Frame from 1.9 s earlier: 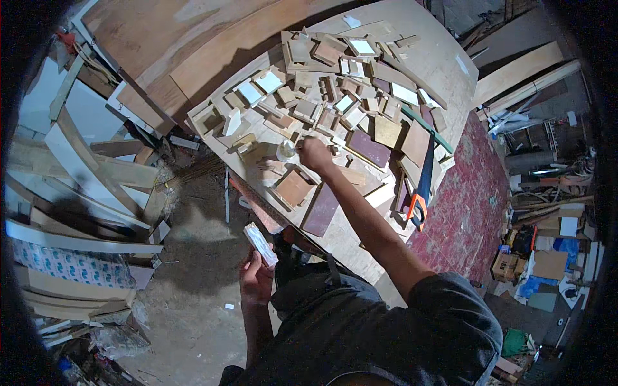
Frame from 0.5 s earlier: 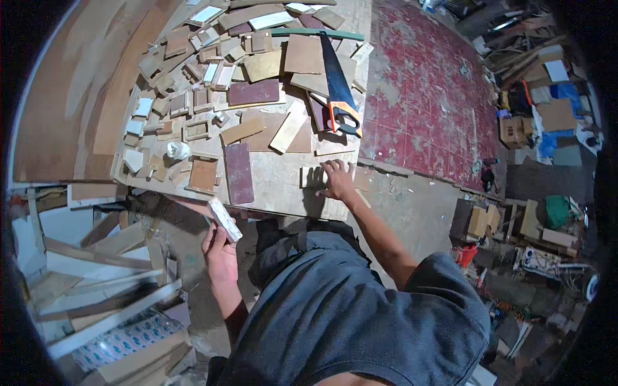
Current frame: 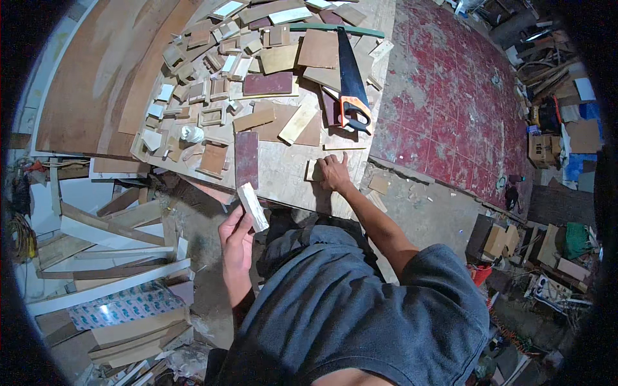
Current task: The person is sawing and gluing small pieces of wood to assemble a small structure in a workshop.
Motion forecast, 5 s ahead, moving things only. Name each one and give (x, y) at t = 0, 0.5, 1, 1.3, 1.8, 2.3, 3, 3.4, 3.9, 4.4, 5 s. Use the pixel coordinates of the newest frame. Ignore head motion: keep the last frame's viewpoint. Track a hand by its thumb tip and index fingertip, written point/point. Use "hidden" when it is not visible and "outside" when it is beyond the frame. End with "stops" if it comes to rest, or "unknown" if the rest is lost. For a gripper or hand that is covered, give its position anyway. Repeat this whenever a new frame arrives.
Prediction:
narrow plywood strip: (253, 207) (265, 188) (281, 188) (282, 188) (284, 188) (286, 188) (287, 189) (289, 183) (295, 174) (294, 174) (288, 158)
pale plywood panel with end lip: (317, 171) (314, 186) (318, 192) (318, 193) (320, 194) (322, 196) (324, 195) (326, 190) (328, 185) (324, 191) (320, 187)
left hand: (247, 215)/(249, 199) (260, 197)/(257, 181) (277, 196)/(271, 177) (278, 196)/(271, 177) (281, 198)/(275, 179) (282, 199)/(277, 180) (283, 200)/(278, 181) (284, 194)/(281, 175) (278, 180)/(284, 168) (285, 181)/(288, 161) (288, 176)/(281, 152)
right hand: (323, 183)/(321, 160) (331, 212)/(316, 160) (333, 222)/(320, 164) (334, 222)/(323, 165) (337, 226)/(322, 165) (338, 226)/(324, 166) (340, 225)/(324, 164) (341, 218)/(329, 160) (345, 216)/(335, 155) (338, 218)/(324, 164) (323, 203)/(309, 161)

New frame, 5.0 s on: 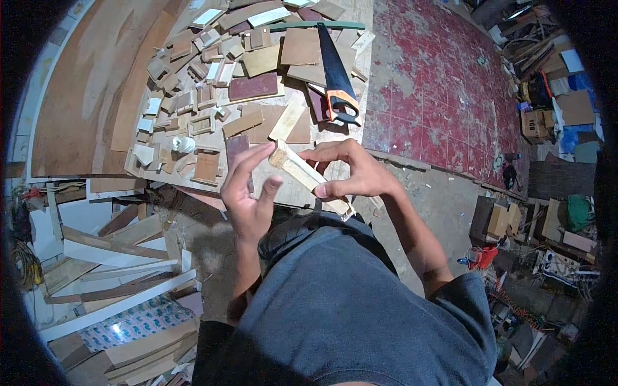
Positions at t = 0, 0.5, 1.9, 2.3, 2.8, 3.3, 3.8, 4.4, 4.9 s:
narrow plywood strip: (278, 154) (268, 157) (265, 170) (257, 162) (250, 176) (255, 174) (264, 141) (267, 128) (273, 130)
pale plywood panel with end lip: (313, 180) (304, 186) (305, 194) (301, 185) (294, 183) (298, 184) (300, 164) (299, 169) (301, 170)
left hand: (279, 172)/(270, 149) (282, 171)/(260, 146) (263, 174)/(267, 158) (274, 196)/(251, 143) (233, 184)/(238, 151) (239, 184)/(246, 148) (226, 173)/(249, 125) (300, 181)/(266, 111) (298, 173)/(272, 110)
right hand: (318, 196)/(301, 157) (313, 200)/(287, 160) (317, 214)/(291, 170) (315, 210)/(295, 157) (314, 225)/(294, 148) (314, 228)/(296, 147) (309, 203)/(303, 132) (304, 187)/(286, 136) (304, 187)/(293, 133)

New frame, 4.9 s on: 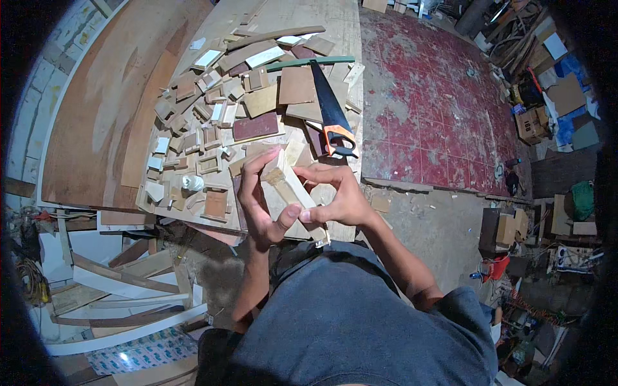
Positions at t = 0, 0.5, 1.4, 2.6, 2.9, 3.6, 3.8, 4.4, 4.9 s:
narrow plywood strip: (274, 170) (265, 167) (270, 208) (273, 201) stops
pale plywood panel with end lip: (300, 203) (298, 183) (302, 209) (302, 201) stops
left hand: (298, 205)/(272, 152) (289, 214)/(259, 152) (263, 207)/(269, 182) (270, 201)/(268, 177) (272, 197)/(270, 172) (268, 197)/(263, 172) (269, 196)/(265, 173) (272, 195)/(270, 174) (272, 196)/(272, 178)
right hand: (304, 217)/(293, 171) (303, 222)/(306, 153) (323, 228)/(287, 181) (321, 211)/(295, 173) (323, 221)/(295, 173) (323, 223)/(295, 173) (323, 224)/(293, 174) (322, 215)/(299, 174) (324, 222)/(304, 177)

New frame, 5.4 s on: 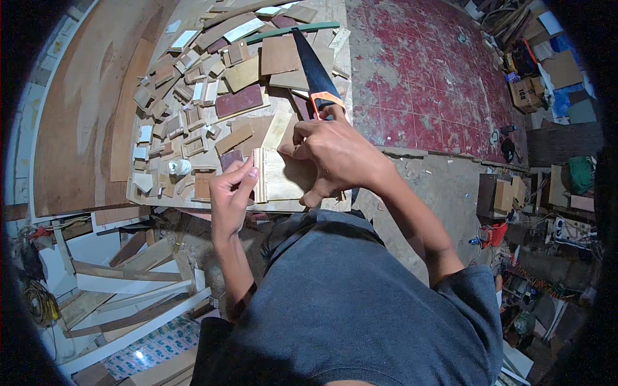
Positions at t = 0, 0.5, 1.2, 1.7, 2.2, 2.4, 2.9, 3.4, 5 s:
narrow plywood strip: (260, 176) (260, 174) (258, 177) (259, 180) (258, 178) (258, 177) (260, 176) (261, 174) (253, 160)
left hand: (257, 172)/(255, 153) (255, 170)/(253, 151) (253, 172)/(252, 154) (254, 175)/(252, 157) (254, 173)/(252, 155) (254, 172)/(252, 155) (255, 172)/(253, 153) (258, 170)/(256, 150) (275, 192)/(243, 151)
right hand: (320, 199)/(291, 151) (318, 197)/(292, 150) (318, 203)/(292, 154) (321, 204)/(293, 156) (319, 202)/(292, 152) (321, 203)/(292, 152) (319, 199)/(292, 148) (320, 197)/(299, 152) (302, 193)/(280, 155)

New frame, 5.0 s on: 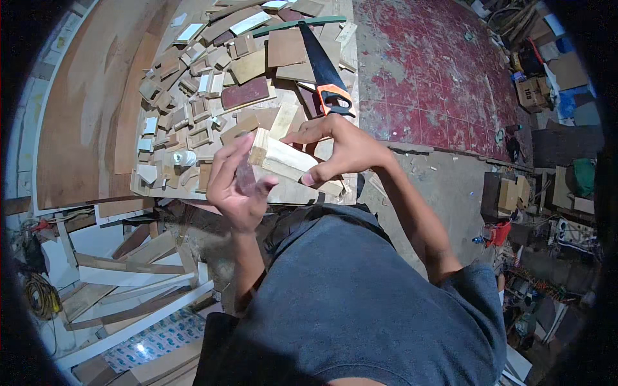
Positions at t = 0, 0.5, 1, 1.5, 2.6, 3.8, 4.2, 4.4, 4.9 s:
narrow plywood strip: (259, 147) (248, 150) (235, 128) (232, 130) (211, 129) (207, 137) (207, 141) (219, 152) (221, 168)
pale plywood panel with end lip: (297, 165) (289, 169) (267, 159) (262, 165) (260, 167) (256, 176) (257, 177) (268, 176) (260, 180)
left hand: (281, 179)/(249, 138) (271, 175)/(243, 143) (248, 168)/(224, 134) (234, 167)/(230, 138) unknown
right hand: (308, 181)/(287, 143) (299, 185)/(275, 149) (271, 170)/(279, 141) (275, 153)/(288, 148) (312, 205)/(297, 181) (303, 198)/(294, 185) (309, 200)/(296, 184) (309, 177)/(303, 137) (278, 200)/(260, 152)

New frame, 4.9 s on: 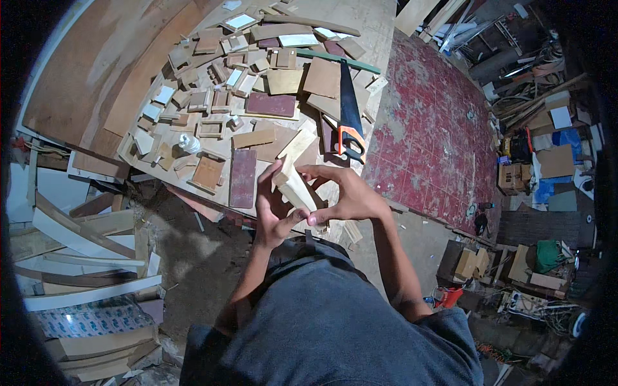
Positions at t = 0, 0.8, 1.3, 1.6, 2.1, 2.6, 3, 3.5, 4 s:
narrow plywood strip: (283, 172) (287, 191) (283, 199) (282, 199) (281, 200) (280, 199) (285, 192) stops
left hand: (308, 213)/(278, 162) (251, 216)/(240, 188) (265, 235)/(253, 213) (269, 223)/(261, 210) (284, 200)/(277, 201) (281, 197)/(275, 198) (286, 192)/(278, 190) (270, 196)/(268, 190) (277, 208)/(274, 192)
right hand: (311, 220)/(303, 170) (299, 212)/(303, 187) (302, 205)/(295, 188) (318, 207)/(324, 193) (316, 206)/(317, 198) (309, 205)/(310, 202) (309, 206)/(310, 207) (301, 159)/(304, 156) (256, 127)/(260, 126)

